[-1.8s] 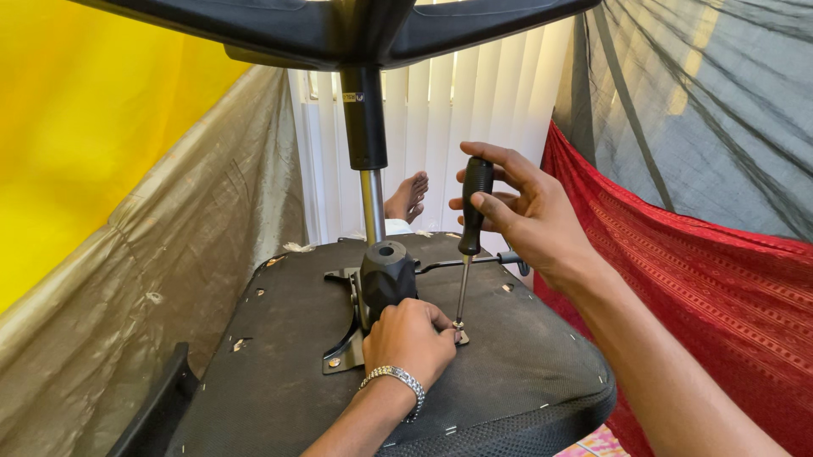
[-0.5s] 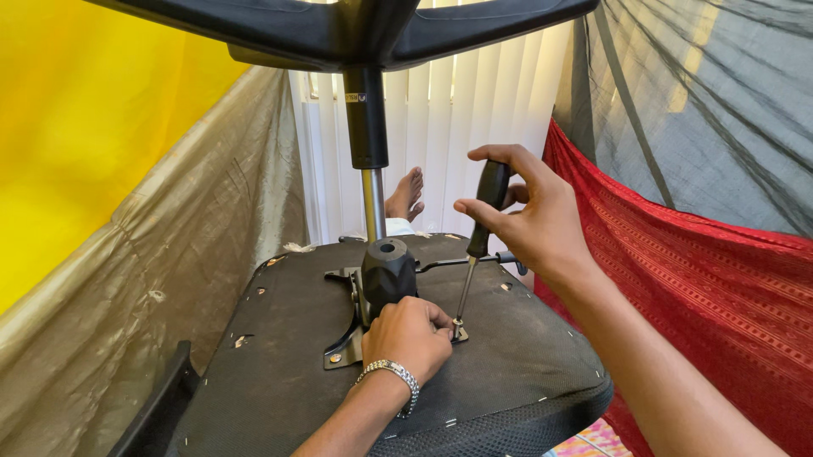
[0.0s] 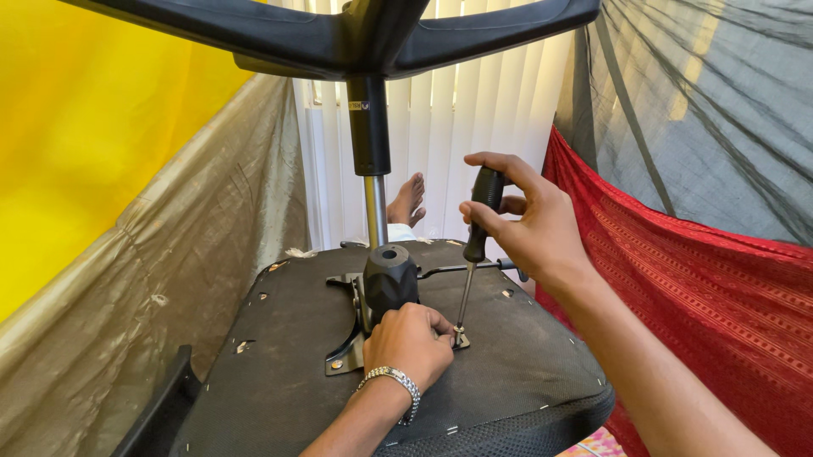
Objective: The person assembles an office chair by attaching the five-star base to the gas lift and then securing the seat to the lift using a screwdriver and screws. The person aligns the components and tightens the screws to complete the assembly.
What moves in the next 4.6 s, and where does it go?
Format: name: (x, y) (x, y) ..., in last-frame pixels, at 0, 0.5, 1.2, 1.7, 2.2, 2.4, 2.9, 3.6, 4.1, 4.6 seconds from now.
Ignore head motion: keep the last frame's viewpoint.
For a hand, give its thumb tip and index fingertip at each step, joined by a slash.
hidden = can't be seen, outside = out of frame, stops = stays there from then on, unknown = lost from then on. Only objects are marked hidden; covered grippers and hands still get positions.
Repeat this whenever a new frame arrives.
right hand: (467, 213)/(472, 166) (471, 209)/(472, 164) (461, 213)/(469, 166) (480, 201)/(467, 158) (484, 198)/(472, 152) (468, 217)/(479, 167) (483, 205)/(476, 154) (476, 208)/(472, 164) (483, 201)/(473, 161) (488, 207)/(474, 163)

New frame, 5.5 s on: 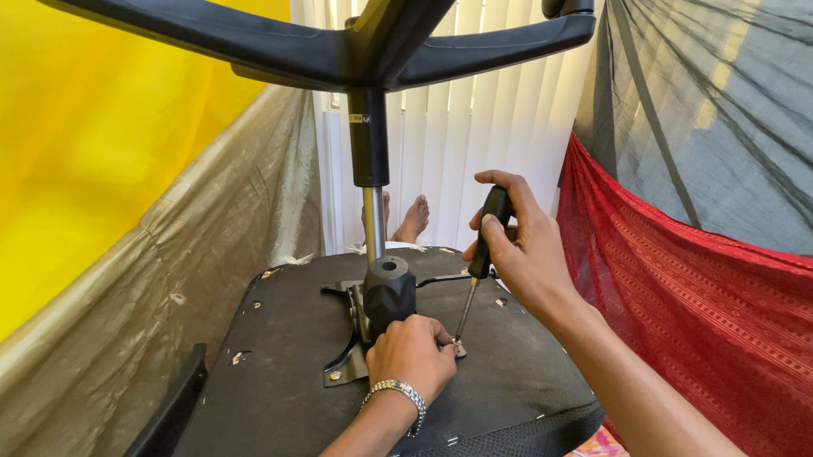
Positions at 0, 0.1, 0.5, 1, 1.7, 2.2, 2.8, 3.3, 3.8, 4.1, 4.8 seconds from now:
black-handled screwdriver: (483, 258) (480, 259) (468, 260) (465, 262) (485, 254) (475, 266) (466, 259) (472, 252) (476, 255) (466, 249) (465, 253)
left hand: (451, 349)/(446, 350) (451, 350)/(446, 350) (452, 353)/(447, 351) (456, 354)/(446, 350) (457, 346)/(451, 342) (458, 348)/(449, 344) (452, 344)/(449, 338) (455, 338)/(448, 333) (454, 334)/(446, 331) (448, 337)/(446, 326) (453, 332)/(447, 333)
right hand: (487, 218)/(479, 177) (478, 221)/(472, 177) (455, 226)/(462, 179) (453, 232)/(457, 184) (493, 227)/(492, 167) (462, 243)/(477, 187) (459, 231)/(464, 179) (478, 215)/(470, 178) (455, 221)/(479, 187) (462, 224)/(464, 178) (448, 231)/(466, 184)

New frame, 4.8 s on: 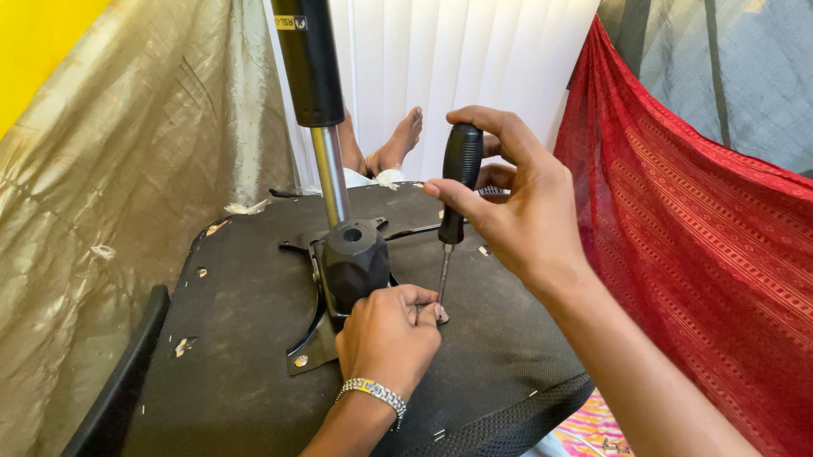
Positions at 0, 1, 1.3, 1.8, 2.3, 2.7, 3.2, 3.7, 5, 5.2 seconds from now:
black-handled screwdriver: (453, 218) (463, 221) (437, 216) (461, 223) (446, 222) (450, 220) (454, 219) (457, 225) (445, 224) (439, 222)
left hand: (439, 306)/(433, 305) (441, 304)/(430, 307) (436, 305)/(430, 306) (439, 307)/(429, 310) (432, 313)/(426, 313) (421, 311)/(424, 307) (395, 312)/(406, 311) (431, 321)/(424, 307) (432, 314)/(423, 310) (426, 315)/(424, 309)
right hand: (429, 188)/(456, 115) (435, 180)/(488, 126) (446, 187)/(447, 110) (436, 179)/(487, 126) (430, 195)/(454, 121) (435, 178)/(443, 109) (427, 177)/(454, 123) (426, 168)/(463, 133) (449, 119)/(432, 149) (424, 115)/(406, 129)

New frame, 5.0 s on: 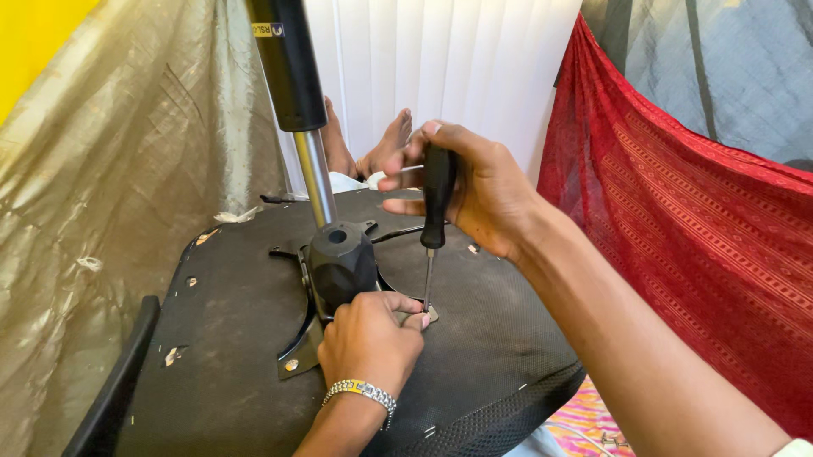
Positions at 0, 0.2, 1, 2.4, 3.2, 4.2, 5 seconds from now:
black-handled screwdriver: (434, 226) (429, 223) (411, 200) (438, 228) (447, 233) (425, 235) (441, 287)
small metal screw: (427, 312) (425, 312) (429, 315) (424, 313) (424, 314) (427, 316) (424, 329)
left hand: (424, 316)/(415, 311) (418, 317)/(417, 311) (432, 318)/(417, 313) (423, 315)/(416, 311) (422, 313)/(417, 312) (419, 317)/(416, 311) (302, 217)/(307, 262)
right hand: (436, 120)/(420, 151) (411, 117)/(394, 131) (383, 170)/(411, 138) (424, 122)/(401, 159) (425, 134)/(395, 134) (392, 157)/(389, 174) (374, 237)/(349, 239)

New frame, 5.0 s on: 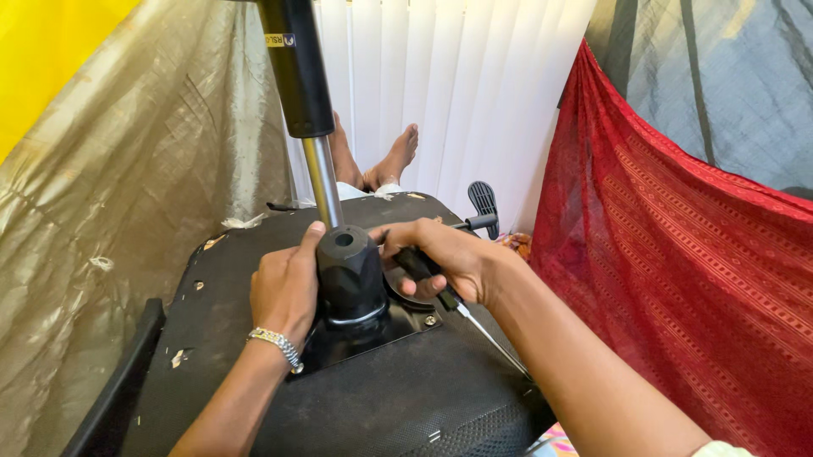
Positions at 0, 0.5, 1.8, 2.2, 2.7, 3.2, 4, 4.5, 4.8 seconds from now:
black-handled screwdriver: (448, 296) (450, 306) (463, 343) (479, 343) (475, 332) (484, 328) (461, 257) (488, 275) (485, 266)
black office chair: (339, 256) (342, 256) (367, 266) (389, 267) (391, 263) (390, 265) (406, 259) (426, 271) (425, 262)
small metal screw: hidden hidden hidden hidden (322, 286) (327, 265) (334, 236) (356, 244) (372, 238)
left hand: (316, 224)/(319, 268) (309, 230)/(321, 269) (354, 237)/(358, 281) (374, 237)/(382, 272) (322, 248)/(353, 254) (321, 247)/(320, 237) (346, 242)/(345, 238) (365, 249)/(366, 241) (403, 220)/(397, 224)
right hand: (386, 245)/(361, 247) (366, 225)/(384, 265) (402, 237)/(403, 292) (423, 236)/(422, 287) (420, 242)/(410, 270) (406, 243)/(411, 280) (431, 256)/(446, 250) (458, 278)/(467, 265) (454, 272)/(462, 257)

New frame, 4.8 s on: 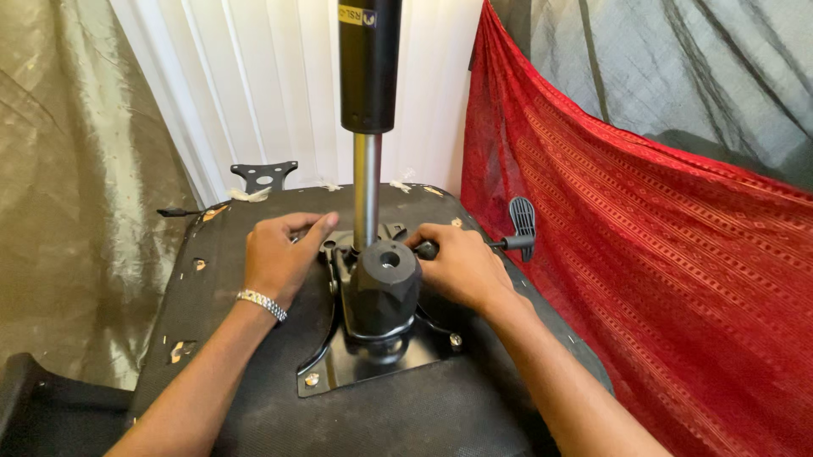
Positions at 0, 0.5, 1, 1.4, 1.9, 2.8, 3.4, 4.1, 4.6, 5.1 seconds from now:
black-handled screwdriver: (431, 251) (469, 263) (501, 342) (503, 339) (491, 314) (416, 244) (475, 193) (407, 281) (381, 292) (387, 287)
black office chair: (367, 258) (357, 266) (349, 263) (349, 263) (348, 261) (360, 253) (366, 248) (342, 267) (346, 272) (351, 273)
left hand: (332, 212)/(324, 216) (380, 176)/(364, 223) (369, 191)/(354, 226) (366, 193)/(354, 226) (363, 192)/(353, 226) (382, 164)/(363, 209) (372, 153)/(337, 202) (361, 177)/(323, 211) (238, 165)/(219, 203) (181, 256)/(182, 286)
right hand: (399, 263)/(404, 245) (404, 212)/(400, 213) (428, 321)/(431, 318) (429, 340)/(434, 323) (413, 296)/(419, 288) (366, 284)/(376, 223) (445, 244)/(408, 197) (357, 221)/(354, 217) (322, 230)/(332, 209) (330, 232)/(346, 205)

